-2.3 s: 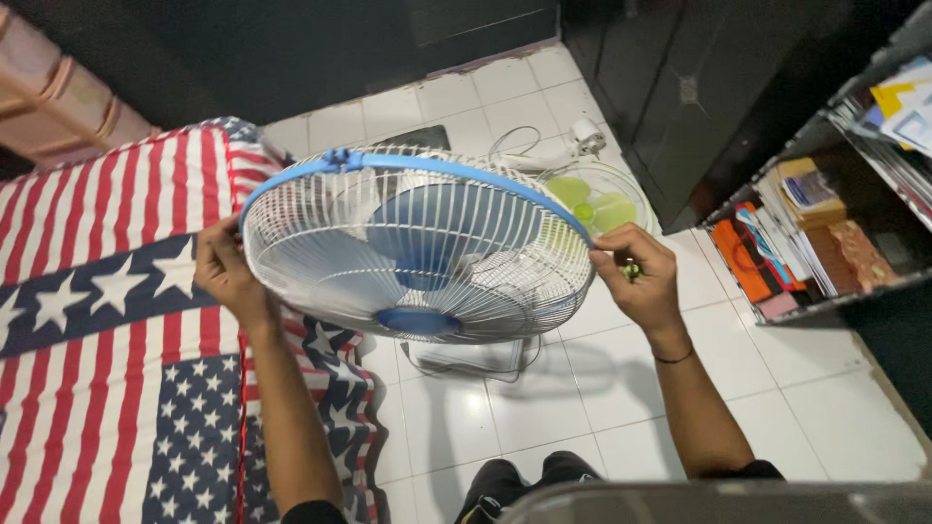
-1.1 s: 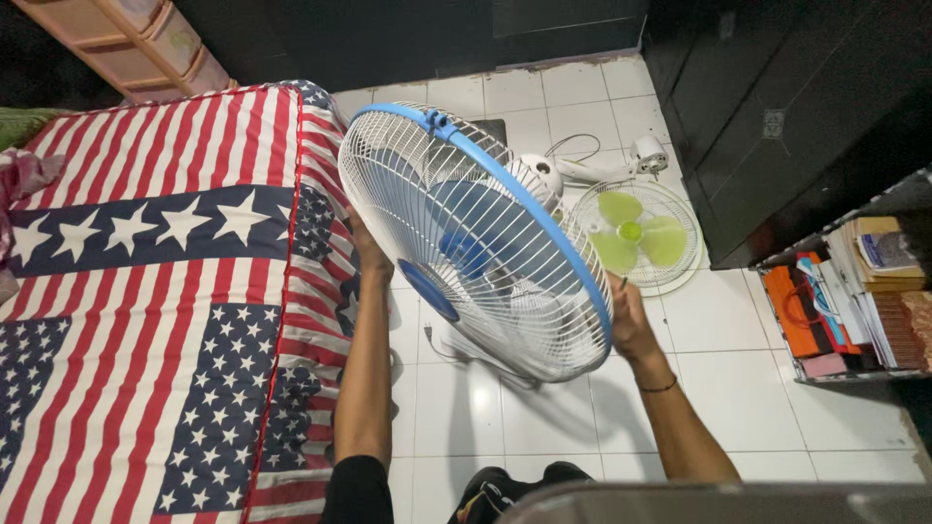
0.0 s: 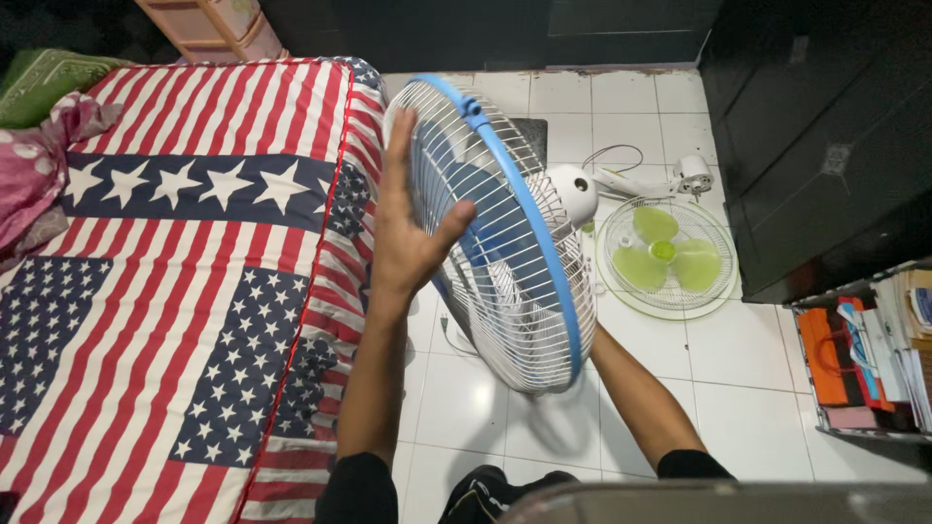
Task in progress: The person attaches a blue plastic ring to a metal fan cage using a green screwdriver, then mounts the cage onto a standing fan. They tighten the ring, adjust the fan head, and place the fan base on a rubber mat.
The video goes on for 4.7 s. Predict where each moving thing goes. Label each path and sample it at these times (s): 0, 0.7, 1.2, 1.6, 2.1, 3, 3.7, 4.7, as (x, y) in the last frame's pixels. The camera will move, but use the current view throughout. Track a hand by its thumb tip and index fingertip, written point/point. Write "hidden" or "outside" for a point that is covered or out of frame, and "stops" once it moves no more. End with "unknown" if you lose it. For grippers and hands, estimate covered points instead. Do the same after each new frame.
white standing fan with blue-rimmed cage: (495, 240) (482, 213) (471, 219) (459, 222) (449, 228) stops
green screwdriver: hidden hidden (589, 264) (534, 214) (455, 178) (444, 170) (462, 170) (445, 176)
left hand: (471, 211)/(405, 115) (438, 157)/(429, 69) (449, 96)/(459, 58) (450, 92)/(461, 72) (436, 90)/(454, 75) (442, 97)/(458, 82) (442, 106)/(456, 85) (438, 109)/(451, 87)
right hand: (523, 273)/(530, 250) (552, 290)/(585, 262) (553, 261)/(572, 216) (524, 247)/(558, 207) (447, 213)/(472, 189) (432, 210)/(459, 199) (451, 204)/(487, 183) (436, 208)/(467, 203)

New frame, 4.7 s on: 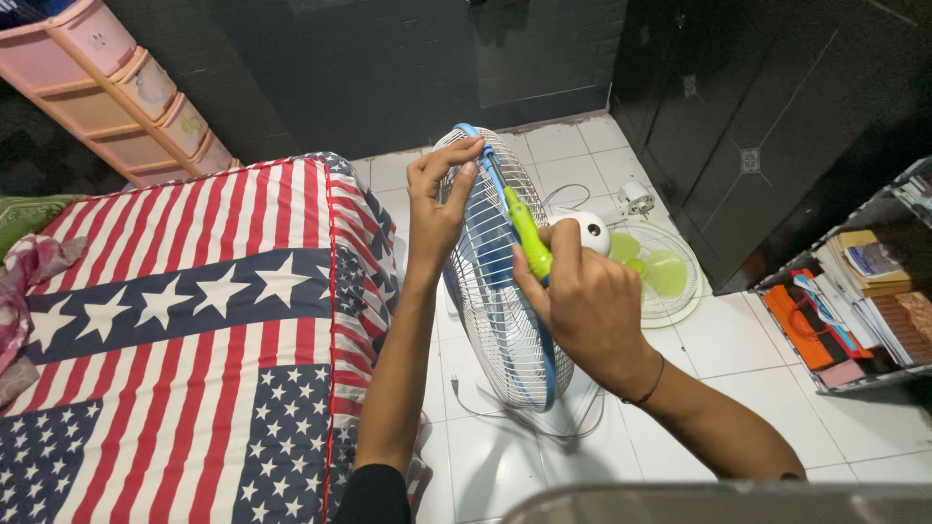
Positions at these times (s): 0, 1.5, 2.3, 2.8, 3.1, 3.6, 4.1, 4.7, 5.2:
green screwdriver: (521, 221) (517, 210) (513, 211) (519, 217) (509, 222) (509, 205) (512, 225) (508, 216) (505, 216)
right hand: (516, 251)/(547, 241) (503, 249)/(531, 217) (498, 260)/(509, 225) (512, 250)/(542, 225) (500, 271)/(529, 238) (502, 249)/(521, 226) (507, 254)/(546, 251) (527, 265)/(537, 243) (505, 258)/(530, 218)

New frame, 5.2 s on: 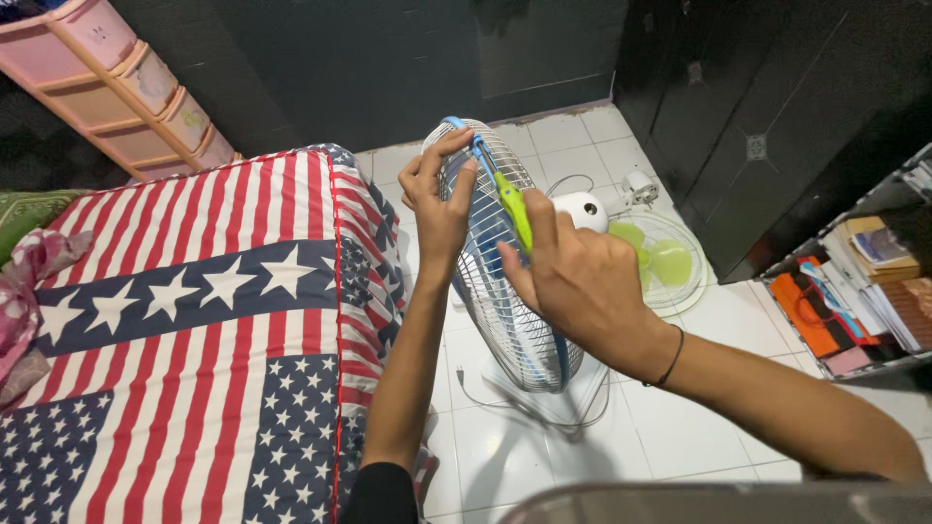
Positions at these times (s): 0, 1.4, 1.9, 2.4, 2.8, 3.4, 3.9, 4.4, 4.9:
right hand: (510, 243)/(534, 202) (511, 221)/(526, 186) (530, 229)/(540, 221) (536, 230)/(545, 210) (518, 217)/(536, 204) (533, 243)/(528, 199) (521, 201)/(537, 159) (521, 233)/(526, 217) (505, 226)/(527, 211)

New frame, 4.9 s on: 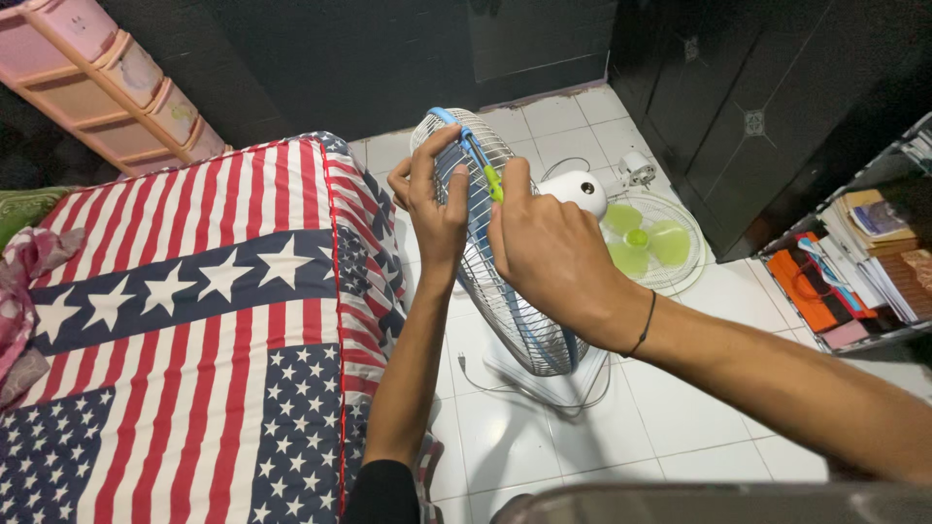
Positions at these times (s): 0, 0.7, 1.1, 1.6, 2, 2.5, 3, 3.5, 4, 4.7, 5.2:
white standing fan with blue-rimmed cage: (486, 259) (500, 261) (483, 276) (493, 260) (506, 259) (486, 245) stops
green screwdriver: (494, 183) (511, 194) (494, 187) (505, 193) (525, 214) (548, 284) (460, 310) (704, 382) (606, 396) (610, 443) (607, 451)
left hand: (467, 177)/(460, 139) (464, 178)/(459, 138) (466, 180)/(463, 142) (464, 185)/(461, 144) (463, 193)/(460, 152) (519, 311)/(504, 253) (475, 316)/(489, 308) (723, 394)/(718, 373) (604, 404)/(600, 377) (554, 412)/(547, 399) (552, 387)/(550, 385)
right hand: (497, 213)/(519, 198) (506, 208)/(533, 180) (505, 226)/(506, 210) (511, 210)/(531, 200) (529, 222)/(543, 191) (546, 307)/(553, 282) (639, 286)/(633, 263) (693, 306)/(672, 299) (611, 394)/(605, 395) (607, 428)/(610, 431) (608, 433)/(612, 436)

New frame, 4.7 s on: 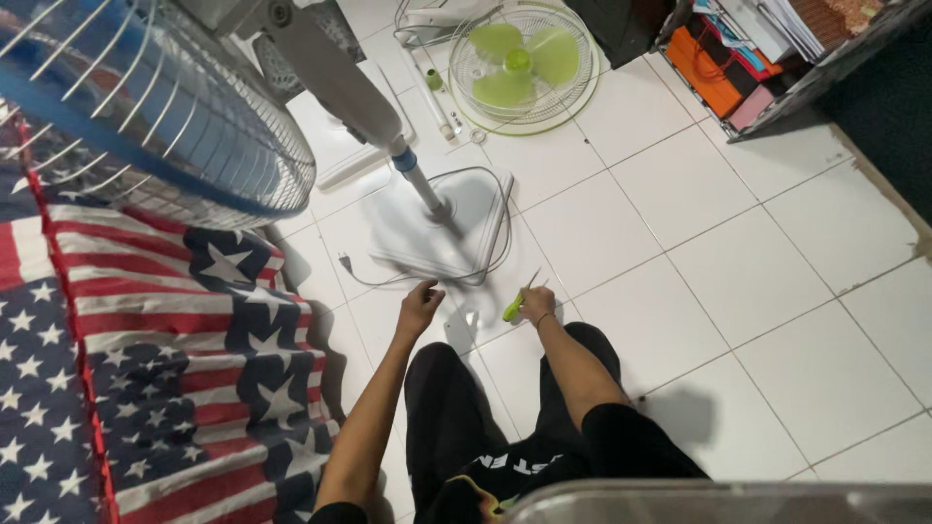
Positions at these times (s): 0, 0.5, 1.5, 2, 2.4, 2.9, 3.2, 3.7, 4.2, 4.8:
white standing fan with blue-rimmed cage: (262, 95) (262, 95) (217, 86) (202, 92) (196, 57) outside outside outside outside (690, 81)
left hand: (444, 290)/(436, 279) (434, 263)/(435, 261) (406, 208)/(371, 194) (404, 165)/(366, 162) (408, 168)/(395, 159) (476, 135)/(467, 112) (550, 118)/(543, 98) (655, 115)/(638, 80) (545, 182)/(541, 169) (466, 275)/(466, 272)
right hand: (512, 287)/(518, 290) (519, 292)/(526, 294) (339, 160)/(376, 124) (342, 174)/(332, 94) (344, 160)/(357, 89) (415, 96)/(457, 29) (518, 59)/(560, 41) (638, 51)/(722, 7) (671, 34)/(752, 7) (545, 246)/(545, 242)

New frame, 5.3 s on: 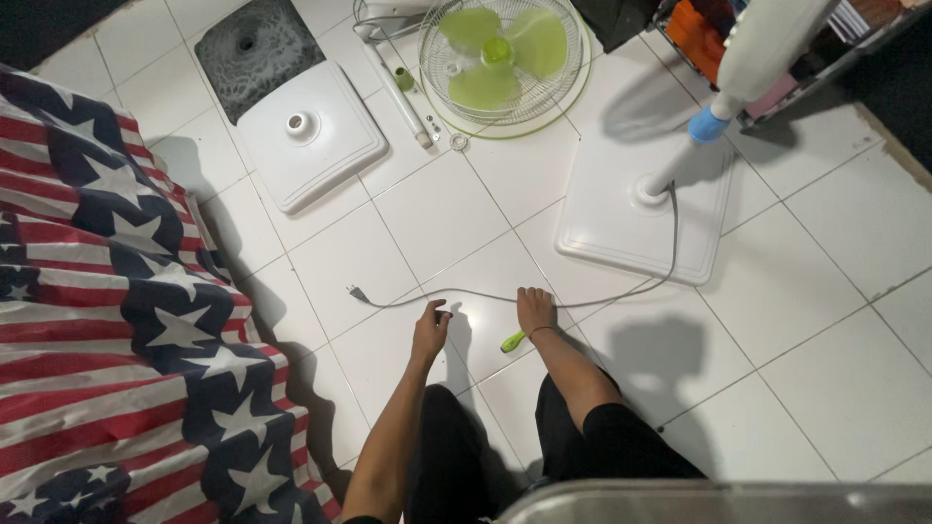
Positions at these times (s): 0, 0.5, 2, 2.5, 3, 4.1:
grey fan power cord: (536, 303) (566, 300) (666, 206) (858, 55) (590, 178) (590, 178)
left hand: (448, 311)/(445, 300) (452, 252)/(473, 257) outside outside (520, 341)/(507, 331) (519, 347)/(511, 342)
right hand: (523, 294)/(521, 290) (529, 284)/(530, 282) outside outside (671, 305)/(688, 296) (534, 321)/(558, 302)

